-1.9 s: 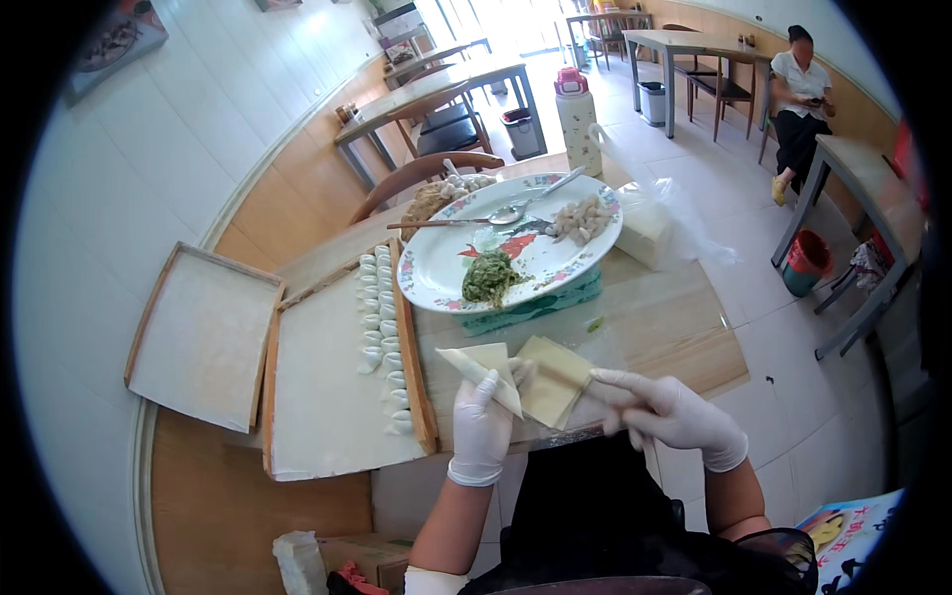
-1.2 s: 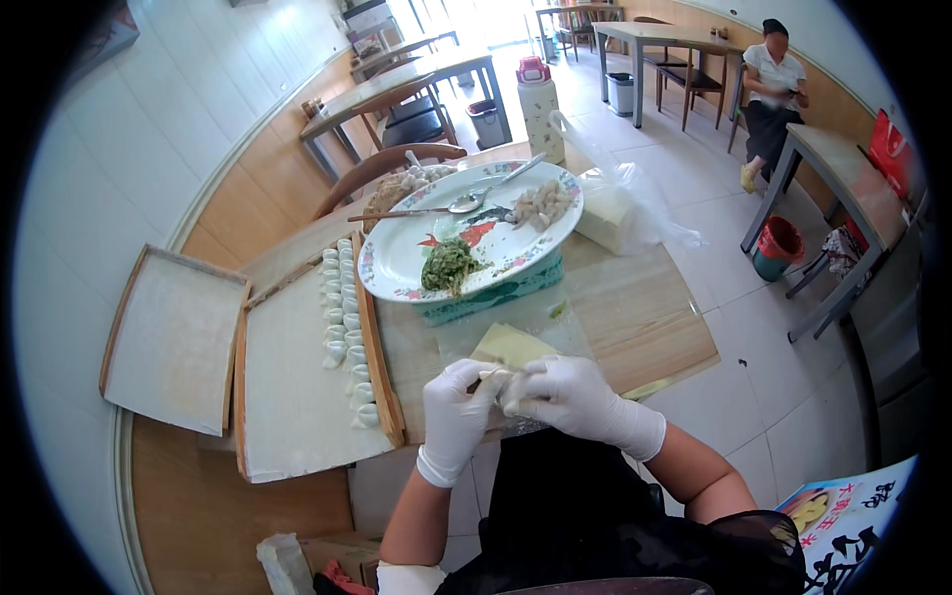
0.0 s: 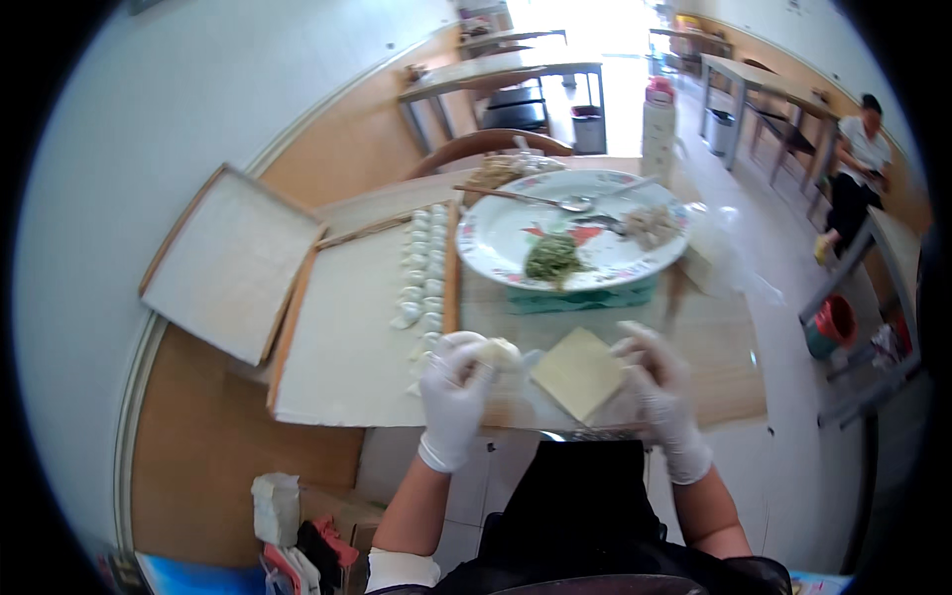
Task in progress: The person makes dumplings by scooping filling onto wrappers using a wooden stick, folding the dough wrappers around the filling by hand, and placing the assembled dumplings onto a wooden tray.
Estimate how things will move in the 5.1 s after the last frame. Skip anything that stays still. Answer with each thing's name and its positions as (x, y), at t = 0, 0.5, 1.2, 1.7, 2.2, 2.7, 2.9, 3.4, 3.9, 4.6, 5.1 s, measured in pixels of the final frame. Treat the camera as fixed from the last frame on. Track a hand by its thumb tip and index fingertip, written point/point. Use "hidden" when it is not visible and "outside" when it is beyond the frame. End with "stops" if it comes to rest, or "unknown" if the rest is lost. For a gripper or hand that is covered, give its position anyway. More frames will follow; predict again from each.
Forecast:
wooden filling stick: (671, 336) (729, 314) (682, 296) (703, 266) (704, 236) (696, 242) (662, 258) (648, 279) (617, 229) (642, 254) (631, 291)
dumpling wrapper: (498, 354) (388, 337) (408, 329) stops
left hand: (497, 361)/(492, 342) (400, 332)/(378, 322) (565, 409)/(568, 395) (569, 373)/(559, 354) (565, 407)/(572, 389) (566, 409)/(574, 391) stops
right hand: (626, 371)/(624, 328) (693, 352)/(687, 330) (679, 347)/(682, 321) (706, 270)/(695, 256) (686, 242)/(678, 242) (682, 246)/(674, 243) (675, 260)/(663, 254) (648, 282)/(647, 283) (616, 245)/(599, 247) (645, 262)/(635, 263) (637, 295)/(628, 293)

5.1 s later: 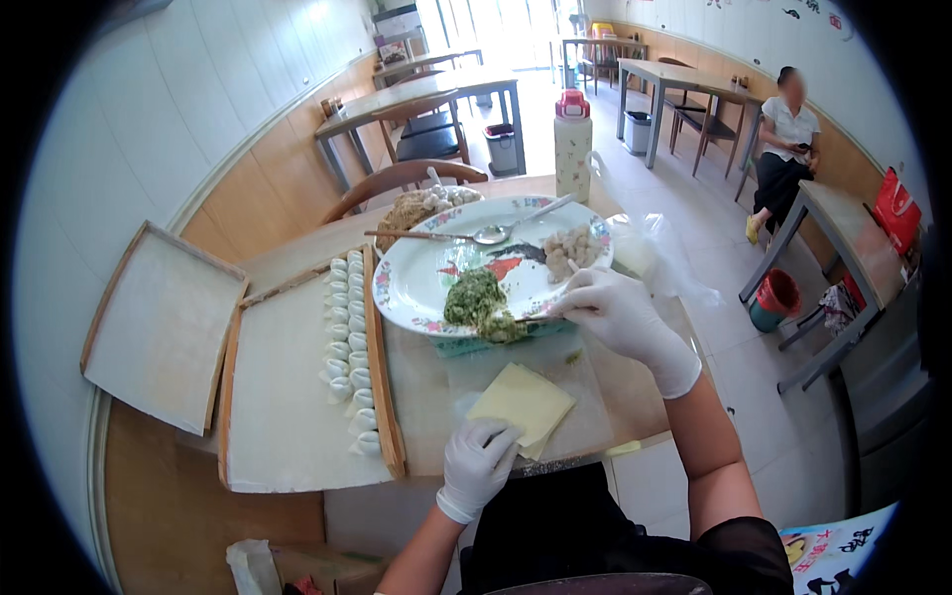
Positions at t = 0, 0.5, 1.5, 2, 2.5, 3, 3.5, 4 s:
wooden filling stick: (562, 315) (569, 400) (559, 407) (558, 416) (556, 404) (529, 396) (537, 393) (551, 378)
dumpling wrapper: (522, 406) (517, 404) (527, 403) (529, 406) (509, 399) (500, 410) (518, 429) (517, 426)
left hand: (515, 443)/(518, 430) (517, 449)/(520, 436) (515, 409)/(507, 399) (508, 422)/(510, 411) (481, 426)/(478, 414) (472, 393)/(507, 376) (519, 413)/(509, 399) (512, 414)/(514, 402)
right hand: (569, 319)/(559, 319) (595, 405)/(580, 397) (573, 410)/(566, 406) (576, 419)/(567, 414) (567, 412)/(553, 403) (571, 424)/(544, 407) (534, 449)/(531, 439) (537, 448)/(528, 422)

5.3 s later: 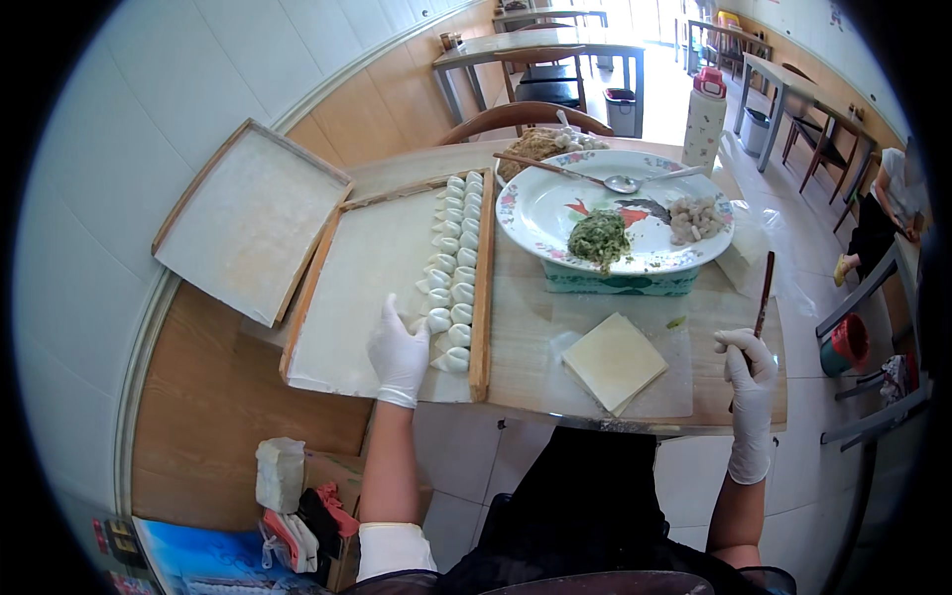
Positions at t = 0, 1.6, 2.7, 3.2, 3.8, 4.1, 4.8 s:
wooden filling stick: (760, 315) (722, 264) (695, 239) (688, 244) (683, 251) (670, 257) (655, 367)
left hand: (422, 319)/(408, 313) (588, 385)/(602, 354) (592, 391)/(603, 373) (593, 388)/(605, 372) (594, 385)/(606, 371) (592, 387)/(604, 372) (593, 399)/(603, 387)
right hand: (726, 348)/(716, 337) (732, 271)/(723, 267) (695, 247)/(686, 244) (696, 248)/(687, 248) (687, 249)/(679, 246) (675, 259)/(668, 255) (680, 378)/(669, 366)

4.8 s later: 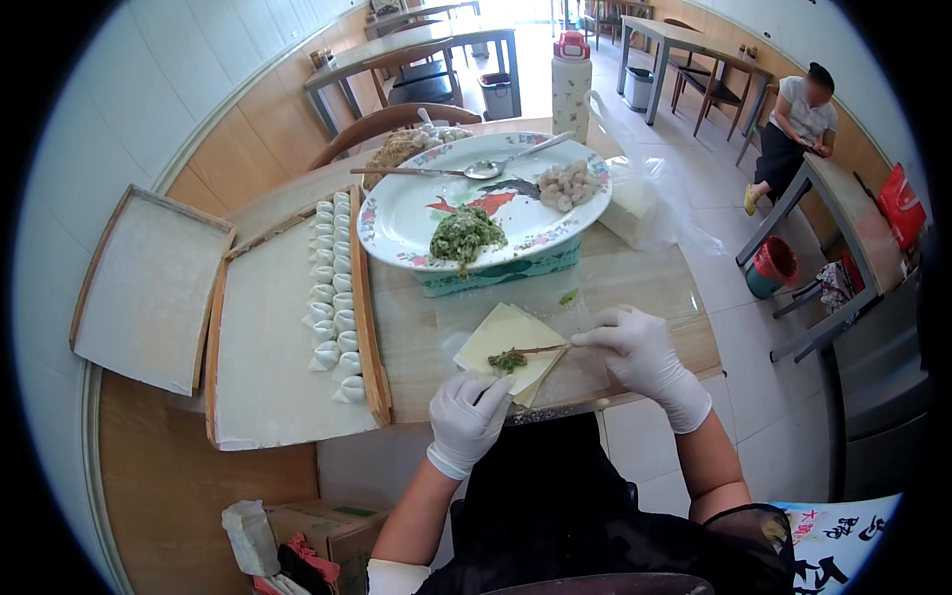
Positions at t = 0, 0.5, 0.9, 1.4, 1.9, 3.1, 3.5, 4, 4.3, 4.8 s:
wooden filling stick: (562, 347) (558, 328) (554, 351) (554, 354) (546, 264) (560, 363) (563, 363) (534, 378) (539, 344) (554, 301)
dumpling wrapper: (510, 348) (514, 349) (518, 351) (516, 351) (520, 349) (524, 359) (521, 355) (442, 324) (526, 351) (530, 362)
left hand: (506, 393)/(511, 380) (514, 393)/(511, 379) (508, 364)/(499, 359) (503, 366)/(490, 340) (513, 376)/(509, 373) (502, 383)/(503, 366) (495, 359)/(485, 339) (469, 326)/(468, 308) (468, 321)/(525, 317) (533, 374)/(531, 339)
right hand: (593, 351)/(577, 343) (578, 330)/(571, 325) (571, 353)/(564, 347) (573, 357)/(567, 353) (571, 267)/(564, 269) (571, 365)/(565, 361) (568, 370)/(561, 361) (562, 392)/(534, 372) (557, 367)/(546, 359) (545, 376)/(548, 362)

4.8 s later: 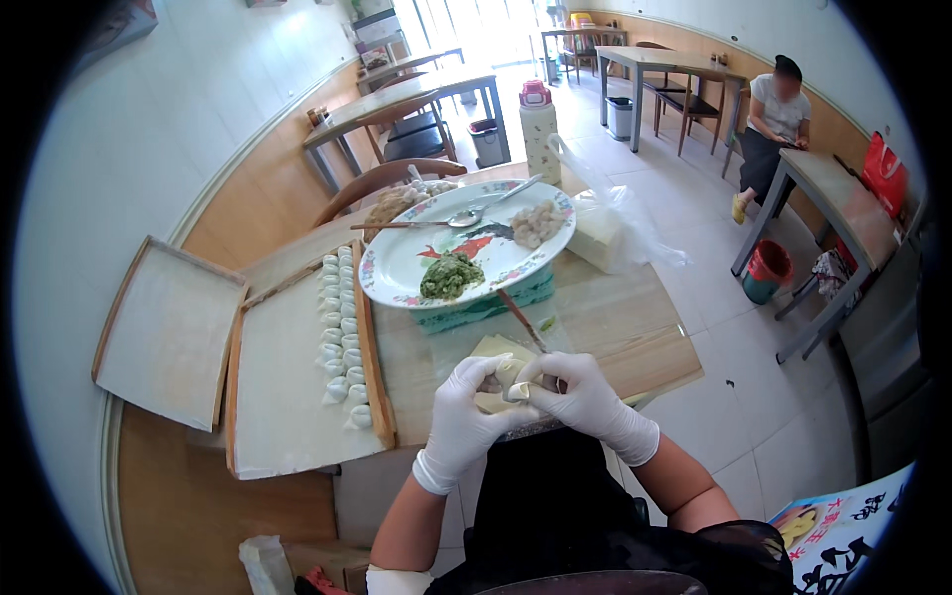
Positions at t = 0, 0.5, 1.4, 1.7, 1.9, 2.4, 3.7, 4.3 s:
wooden filling stick: (527, 327) (527, 344) (628, 311) (651, 322) (615, 313) (611, 315) (615, 309) (612, 227)
dumpling wrapper: (507, 381) (521, 397) (331, 409) (340, 409) (338, 411) (333, 419) (333, 419) hidden
dumpling wrapper: (501, 353) (501, 353) (501, 353) (501, 353) (501, 353) (501, 353) (501, 353) (508, 376)
left hand: (514, 393)/(510, 362) (503, 369)/(509, 367) (328, 404)/(318, 399) (345, 399)/(341, 398) (340, 395)/(331, 392) (507, 398)/(506, 385) (502, 391)/(501, 383) (494, 405)/(494, 381)
right hand: (524, 393)/(527, 381) (535, 407)/(533, 397) (614, 341)/(603, 334) (638, 342)/(629, 332) (620, 344)/(618, 335) (618, 344)/(617, 335) (644, 346)/(631, 328) (596, 236)/(586, 230)

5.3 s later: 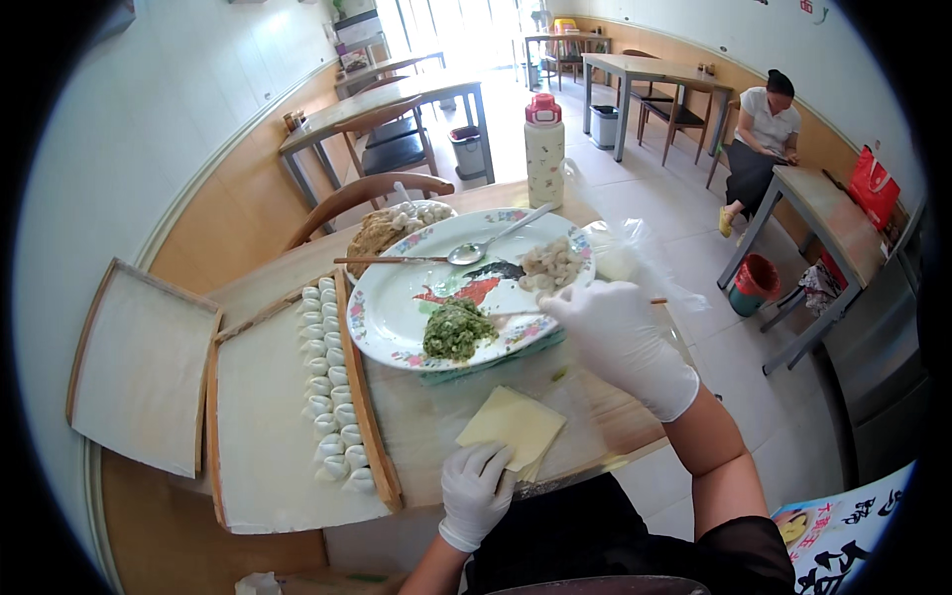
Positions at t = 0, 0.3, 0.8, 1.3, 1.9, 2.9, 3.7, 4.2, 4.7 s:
wooden filling stick: (565, 308) (562, 313) (542, 289) (551, 303) (542, 316) (545, 425) (548, 432) (554, 423) (547, 435)
dumpling wrapper: (513, 427) (512, 428) (513, 429) (514, 428) (510, 426) (508, 431) (514, 429) (507, 426) (449, 417)
left hand: (508, 469)/(509, 451) (509, 470)/(512, 450) (512, 471)/(514, 452) (514, 471)/(516, 451) (513, 471)/(513, 453) (515, 475)/(516, 465) (502, 456)/(499, 440) (468, 426)/(446, 406) (471, 419)/(477, 403)
right hand: (572, 316)/(568, 316) (567, 324)/(563, 324) (543, 288)/(533, 293) (552, 303)/(542, 308) (552, 313)/(548, 314) (569, 426)/(560, 420) (561, 434)/(556, 429) (567, 432)/(553, 421) (594, 452)/(549, 430)

